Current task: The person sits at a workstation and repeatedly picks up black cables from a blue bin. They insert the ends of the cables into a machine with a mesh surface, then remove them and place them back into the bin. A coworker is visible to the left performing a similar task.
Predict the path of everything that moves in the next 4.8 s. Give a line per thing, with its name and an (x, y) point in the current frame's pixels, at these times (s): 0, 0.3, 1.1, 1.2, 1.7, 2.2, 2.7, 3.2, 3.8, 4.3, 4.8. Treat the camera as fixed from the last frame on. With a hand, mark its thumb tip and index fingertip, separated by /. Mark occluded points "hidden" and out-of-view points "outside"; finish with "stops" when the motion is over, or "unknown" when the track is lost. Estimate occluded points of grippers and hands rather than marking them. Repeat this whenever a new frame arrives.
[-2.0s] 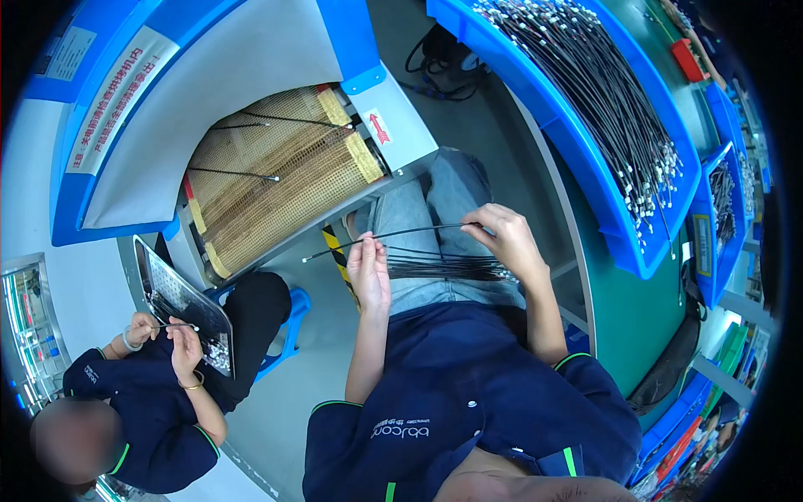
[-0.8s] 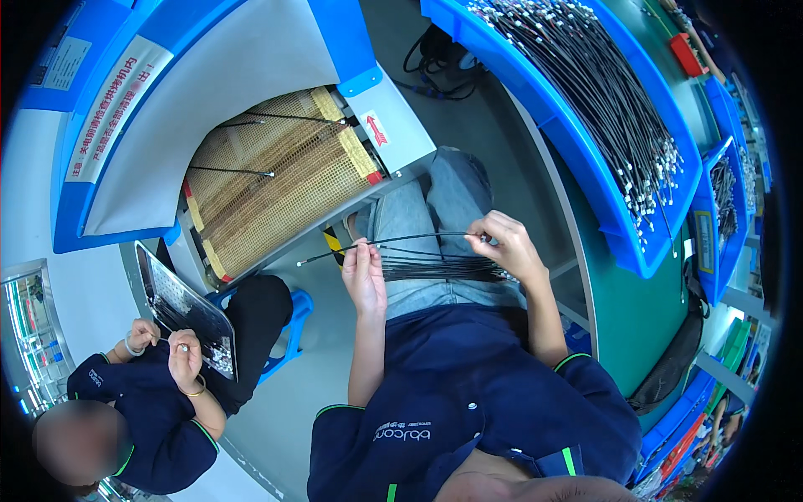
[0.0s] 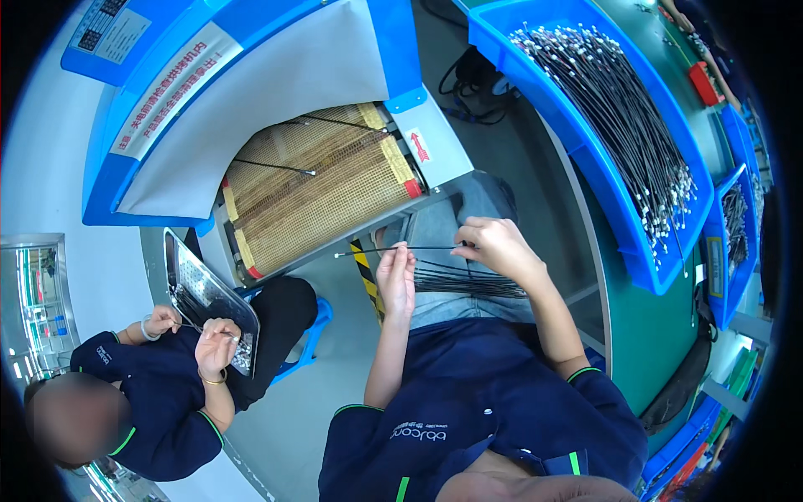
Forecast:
black cable with metal ends: (408, 247) (394, 245) (312, 159) (312, 156) (310, 156) (364, 147) stops
black cable with metal ends: hidden hidden hidden hidden hidden hidden (461, 266) (486, 259) (500, 254) (498, 254) (492, 255)
left hand: (398, 249)/(402, 244) (396, 246)/(399, 238) (409, 478)/(428, 477) (403, 483)/(423, 484) (413, 492)/(428, 494) (423, 495)/(434, 501) (408, 270)/(405, 252) (418, 275)/(418, 266) (432, 276)/(433, 265) (427, 274)/(424, 268) (427, 273)/(425, 269)
right hand: (459, 253)/(466, 242) (448, 248)/(457, 241) (378, 172)/(382, 170) (373, 168)/(378, 167) (380, 171)/(388, 170) (473, 274)/(474, 268) (483, 267)/(484, 263) (472, 265)/(468, 257) (462, 271)/(458, 265) stops

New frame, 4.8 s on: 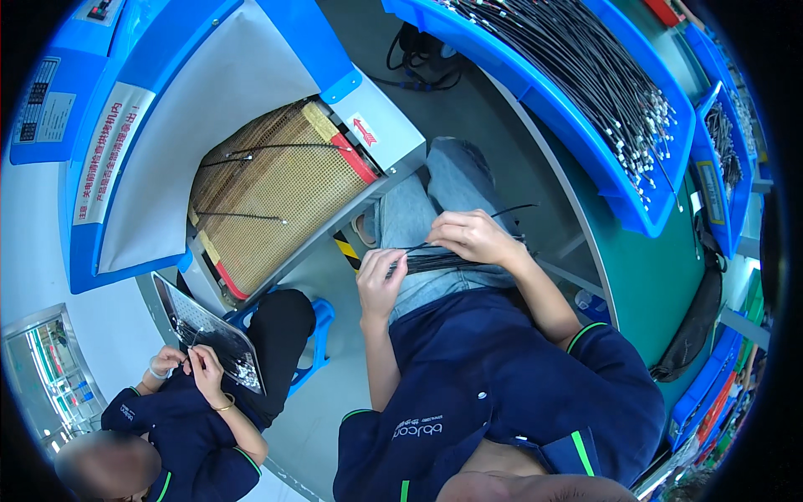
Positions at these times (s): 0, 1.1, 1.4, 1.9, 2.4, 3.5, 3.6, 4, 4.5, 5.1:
black cable with metal ends: (467, 225) (455, 232) (453, 232) (434, 223) (410, 237) (396, 238) (396, 238) (387, 240) (372, 240) (315, 209)
left hand: (404, 257)/(400, 253) (405, 257)/(404, 251) (401, 254)/(400, 249) (375, 246)/(360, 233) (392, 246)/(390, 238) (361, 254)/(360, 246) (360, 254)/(360, 246) (360, 253)/(359, 247) (370, 242)/(369, 236) (413, 250)/(414, 242)
right hand: (437, 244)/(433, 240) (437, 245)/(434, 240) (439, 243)/(435, 237) (456, 225)/(453, 216) (443, 232)/(444, 223) (462, 227)/(466, 221) (462, 228)/(467, 222) (465, 228)/(469, 213) (426, 232)/(431, 222) (380, 203)/(383, 195)

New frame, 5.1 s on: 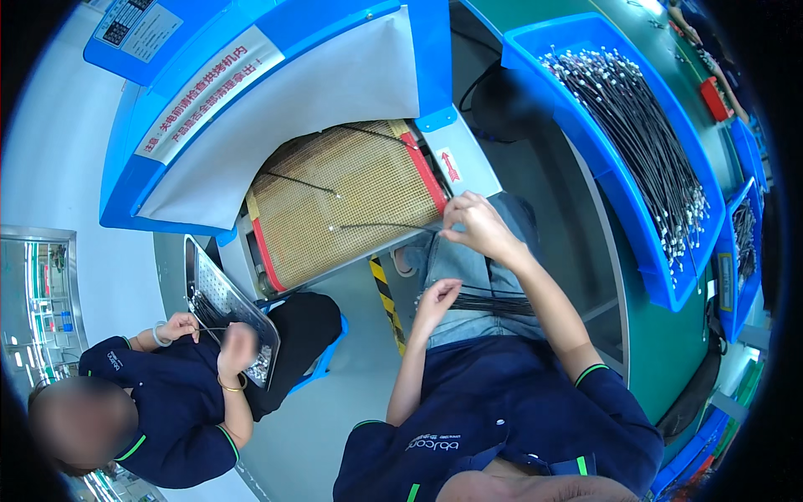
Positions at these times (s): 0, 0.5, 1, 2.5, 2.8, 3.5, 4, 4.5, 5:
black cable with metal ends: (391, 225) (355, 178) (366, 177) (367, 142) stops
black cable with metal ends: hidden hidden hidden (528, 277) (528, 278) (522, 278) (513, 269) (497, 273) (466, 269)
left hand: (457, 287)/(459, 280) (465, 298)/(466, 289) (458, 295)/(458, 286) (465, 294)/(463, 290) (467, 294)/(465, 287) (463, 294)/(464, 289) (444, 282)/(442, 270) (466, 278)/(463, 265) (423, 276)/(424, 269)
right hand: (447, 235)/(451, 229) (400, 191)/(404, 189) (416, 196)/(424, 193) (498, 291)/(496, 284) (498, 290)/(497, 283) (499, 288)/(496, 282) (520, 274)/(518, 265) (493, 277)/(495, 270) (512, 272)/(514, 267)

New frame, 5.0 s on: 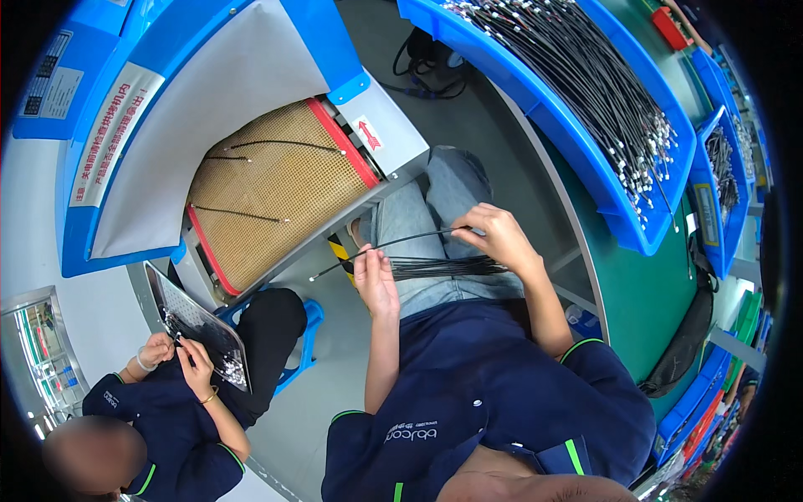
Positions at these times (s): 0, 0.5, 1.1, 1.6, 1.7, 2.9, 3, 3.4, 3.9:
black cable with metal ends: (404, 238) (397, 239) (396, 242) (389, 245) (384, 245) (280, 185) (272, 178) (269, 167) (285, 154)
left hand: (366, 253)/(366, 245) (355, 256)/(357, 248) (357, 257)/(357, 249) (356, 255)/(357, 248) (357, 255)/(359, 248) (417, 263)/(411, 247) (421, 266)/(416, 250) (425, 269)/(422, 253) (411, 265)/(408, 251)
right hand: (456, 233)/(458, 227) (459, 231)/(461, 225) (461, 238)/(464, 232) (463, 241)/(471, 229) (463, 234)/(471, 222) (345, 182)/(351, 177) (331, 175)/(338, 170) (320, 167)/(326, 164) (369, 192)/(377, 188)

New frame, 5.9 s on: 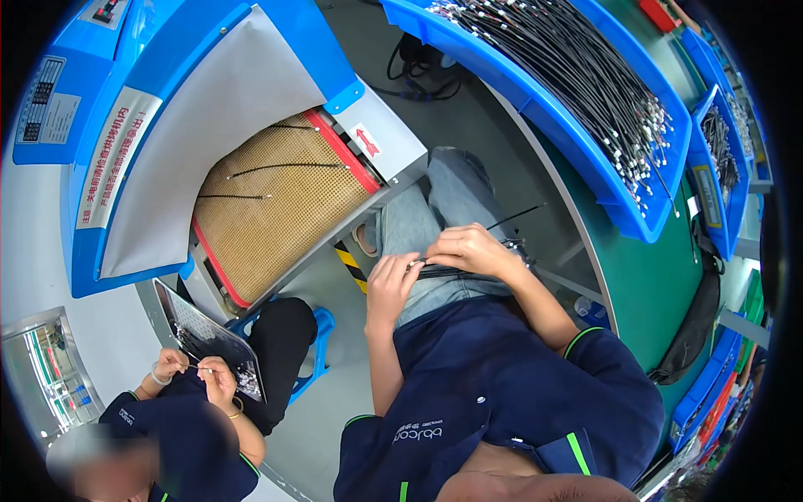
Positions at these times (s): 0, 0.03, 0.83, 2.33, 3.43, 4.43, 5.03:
black cable with metal ends: (477, 232) (478, 231) (470, 234) (414, 239) (400, 247) (369, 234) (290, 190)
left hand: (420, 266)/(415, 258) (419, 265)/(415, 257) (404, 267)/(402, 262) (373, 255)/(376, 248) (369, 257)/(371, 251) (393, 250)/(392, 241) (427, 269)/(425, 259)
right hand: (433, 264)/(432, 255) (432, 264)/(433, 255) (443, 254)/(436, 247) (471, 225)/(472, 218) (476, 228)/(476, 219) (420, 231)/(423, 222) (333, 190)/(338, 185)

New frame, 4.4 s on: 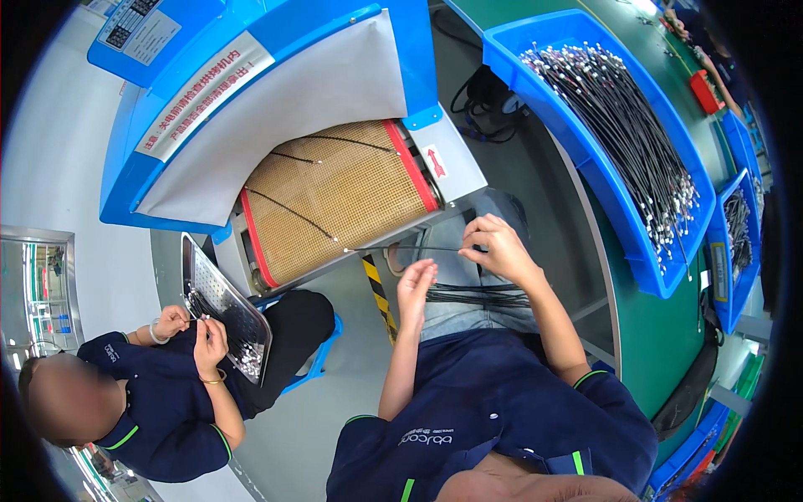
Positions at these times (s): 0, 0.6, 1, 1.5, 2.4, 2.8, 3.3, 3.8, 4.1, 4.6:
black cable with metal ends: (417, 247) (348, 188) (348, 183) (358, 173) stops
black cable with metal ends: hidden hidden hidden hidden (488, 271) (501, 269) (513, 260) (505, 276) (483, 284) (475, 290)
left hand: (431, 268)/(432, 260) (456, 294)/(456, 285) (455, 295)/(456, 286) (453, 292)/(455, 284) (419, 283)/(422, 278) (440, 288)/(436, 282) (452, 289)/(445, 282) (462, 308)/(463, 278) (466, 307)/(465, 297) (462, 312)/(459, 306)
right hand: (464, 255)/(468, 248) (391, 198)/(396, 195) (389, 194)/(394, 190) (474, 272)/(474, 266) (499, 275)/(495, 270) (494, 279)/(490, 268) (479, 281)/(479, 275) (481, 278)/(481, 276) (468, 277)/(471, 279) (466, 293)/(469, 299)

